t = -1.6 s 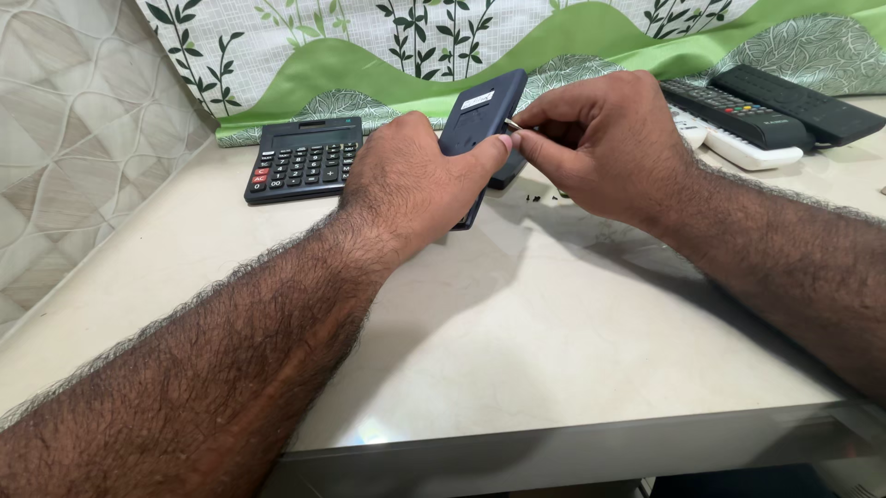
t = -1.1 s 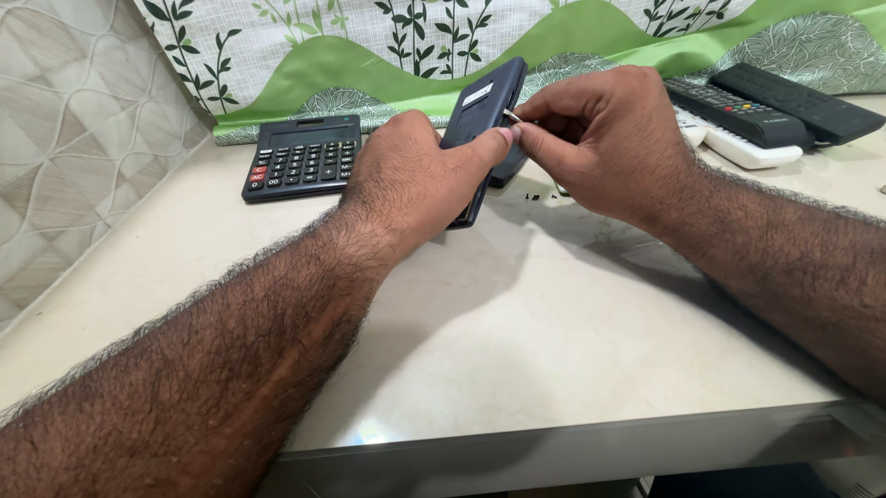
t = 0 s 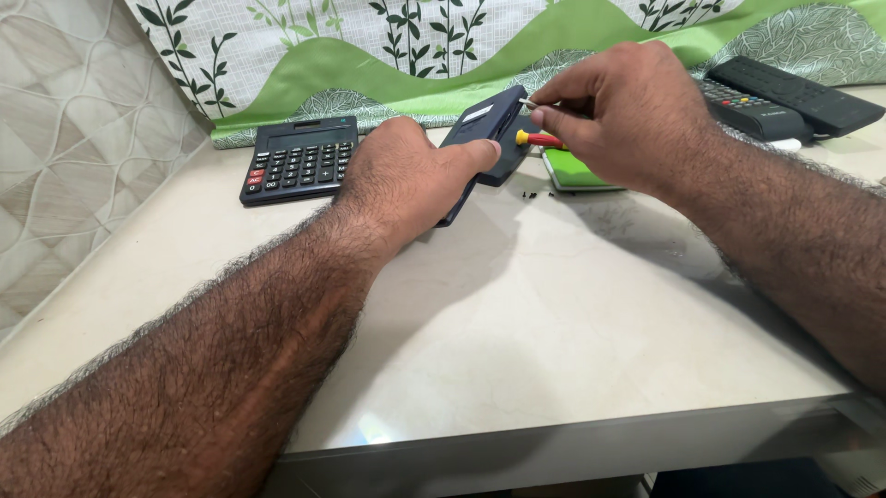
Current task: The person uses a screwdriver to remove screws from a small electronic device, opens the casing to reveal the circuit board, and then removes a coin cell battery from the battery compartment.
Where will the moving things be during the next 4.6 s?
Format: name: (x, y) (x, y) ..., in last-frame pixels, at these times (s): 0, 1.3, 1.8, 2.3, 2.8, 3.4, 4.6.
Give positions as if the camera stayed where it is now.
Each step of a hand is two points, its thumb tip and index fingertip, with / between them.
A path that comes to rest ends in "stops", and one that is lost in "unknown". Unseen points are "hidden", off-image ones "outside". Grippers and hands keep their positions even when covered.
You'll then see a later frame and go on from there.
dark blue calculator back cover: (475, 131) (478, 130) (490, 145) (495, 146) (496, 137) (493, 127) (481, 115)
calculator body with green circuit board: (497, 138) (503, 139) (515, 159) (517, 160) (515, 145) (501, 141) (487, 141)
left hand: (488, 156)/(439, 192) (494, 164)/(445, 195) (492, 185)/(456, 156) (499, 185)/(458, 154) (496, 163)/(470, 177) (486, 147)/(470, 189) (473, 133)/(469, 168)
right hand: (548, 118)/(548, 108) (552, 107)/(549, 101) (560, 112)/(549, 102) (567, 117)/(546, 103) (564, 115)/(547, 111) (562, 113)/(552, 107) (550, 100)/(544, 110)

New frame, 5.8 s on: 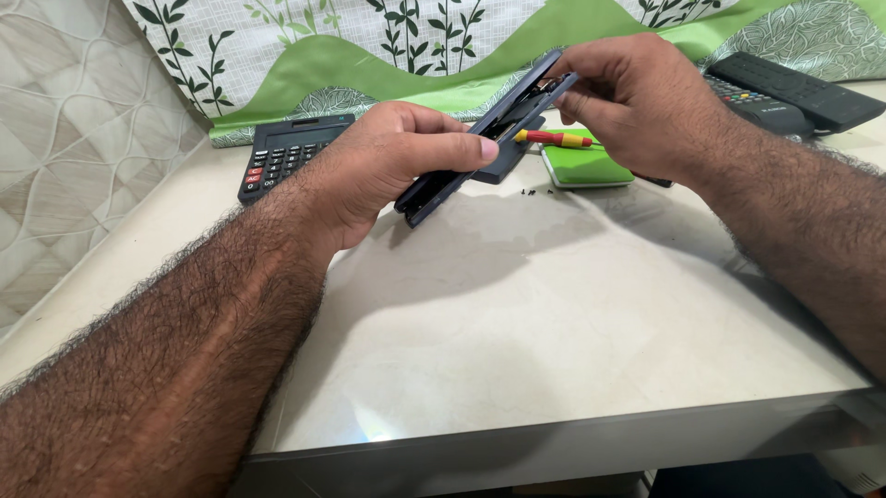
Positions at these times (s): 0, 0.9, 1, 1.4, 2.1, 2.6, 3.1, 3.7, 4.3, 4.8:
dark blue calculator back cover: (487, 125) (508, 171) (514, 186) (524, 216) (530, 221) (532, 209) (539, 182) (529, 166) (524, 168) (529, 174)
calculator body with green circuit board: (501, 141) (525, 200) (528, 221) (538, 253) (539, 260) (521, 256) (520, 226) (518, 201) (515, 201) (520, 217)
green and clear tester screwdriver: hidden (561, 125) (567, 119) (562, 118) (559, 118) (559, 119) (559, 106) (566, 102) (709, 122) (643, 144)
left hand: (488, 152)/(480, 163) (501, 221)/(488, 179) (504, 232)/(492, 187) (516, 263)/(501, 193) (525, 266)/(507, 196) (527, 242)/(504, 197) (523, 200)/(487, 201) (513, 165)/(475, 203) (510, 165)/(475, 197) (512, 175)/(469, 210)
right hand: (559, 102)/(539, 91) (575, 130)/(569, 121) (578, 123)/(573, 116) (576, 124)/(571, 115) (570, 125)/(566, 120) (572, 124)/(566, 121) (565, 111)/(561, 113) (573, 103)/(561, 116) (622, 91)/(640, 112) (587, 171)/(598, 173)

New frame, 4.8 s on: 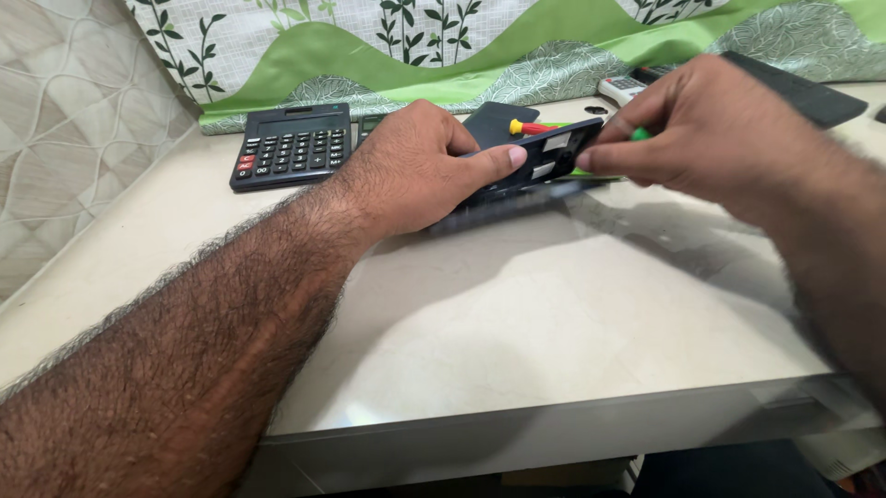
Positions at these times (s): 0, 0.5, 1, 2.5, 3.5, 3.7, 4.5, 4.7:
dark blue calculator back cover: (526, 163) (520, 167) (474, 161) (451, 166) stops
calculator body with green circuit board: (515, 208) (508, 227) stops
green and clear tester screwdriver: (640, 136) (616, 154) (643, 83) (575, 98) (578, 118) (567, 125) (568, 122) (575, 109)
left hand: (509, 164)/(464, 199) (509, 160)/(475, 185) (472, 133)/(445, 145) (436, 141)/(426, 147) (437, 145)/(419, 153) (437, 146)/(421, 154) stops
right hand: (583, 162)/(594, 165) (569, 174)/(583, 178) (583, 124)/(593, 119) (528, 140)/(507, 117) (516, 171)/(506, 135) (513, 179)/(506, 142) (515, 174)/(508, 146) (514, 156)/(510, 141)

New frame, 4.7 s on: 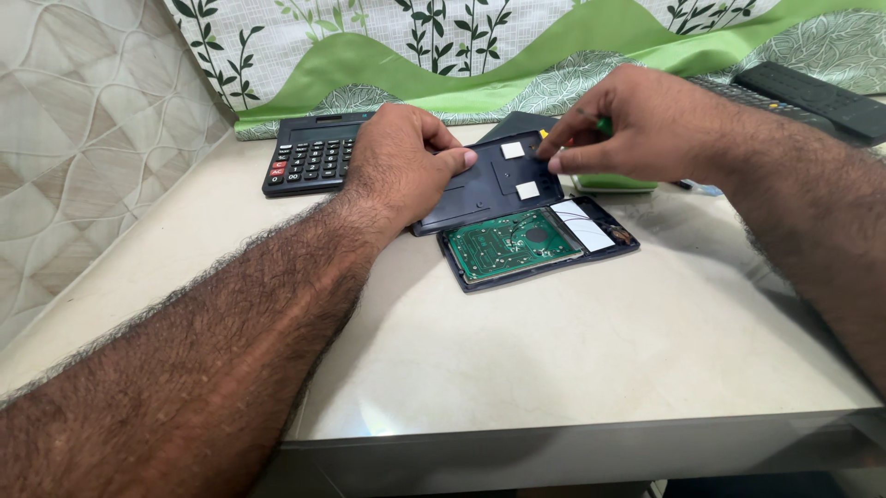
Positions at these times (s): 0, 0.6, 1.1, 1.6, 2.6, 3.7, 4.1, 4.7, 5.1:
dark blue calculator back cover: (485, 184) (482, 186) (492, 214) stops
calculator body with green circuit board: (537, 241) (537, 241) (537, 241) (537, 241) (551, 239) (557, 117) (562, 134) (551, 139) (556, 132)
green and clear tester screwdriver: (605, 126) (624, 97) (625, 97) (631, 92) (654, 93) (723, 142) (721, 153) (710, 157) (713, 155)
left hand: (470, 162)/(456, 165) (459, 155)/(447, 158) (436, 143)/(434, 150) (459, 133)/(448, 142) (579, 290)/(495, 212) (552, 156)/(515, 104) (554, 178)/(517, 110) (498, 105)/(503, 115) (488, 109)/(510, 102)
right hand: (543, 170)/(539, 156) (582, 126)/(587, 123) (572, 136)/(590, 133) (583, 136)/(597, 127) (599, 126)/(615, 122) (619, 65)/(629, 87) (627, 84)/(634, 100) (622, 89)/(625, 101) (638, 75)/(637, 87)

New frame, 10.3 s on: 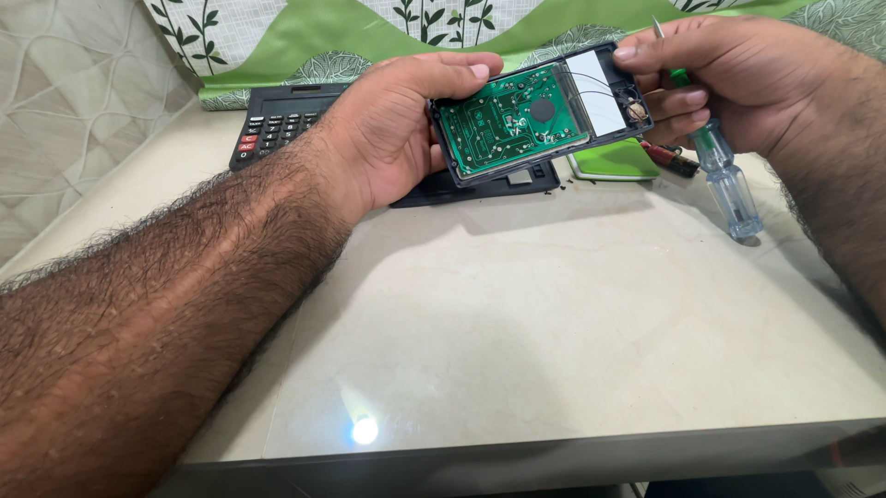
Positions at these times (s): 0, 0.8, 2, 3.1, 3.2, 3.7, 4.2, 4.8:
calculator body with green circuit board: (540, 112) (536, 109) (539, 123) (540, 124) (541, 124) (541, 125) (541, 129) (531, 133)
left hand: (477, 71)/(501, 65) (483, 47)/(503, 63) (514, 121)/(522, 74) (499, 110)/(512, 85) (505, 105)/(512, 87) (515, 133)/(518, 93) (516, 119)/(517, 97) (520, 111)/(519, 104)
right hand: (625, 55)/(636, 72) (613, 61)/(624, 77) (612, 63)/(623, 84) (613, 62)/(624, 83) (614, 62)/(626, 81) (613, 62)/(625, 84) (618, 68)/(629, 85) (621, 73)/(595, 90)

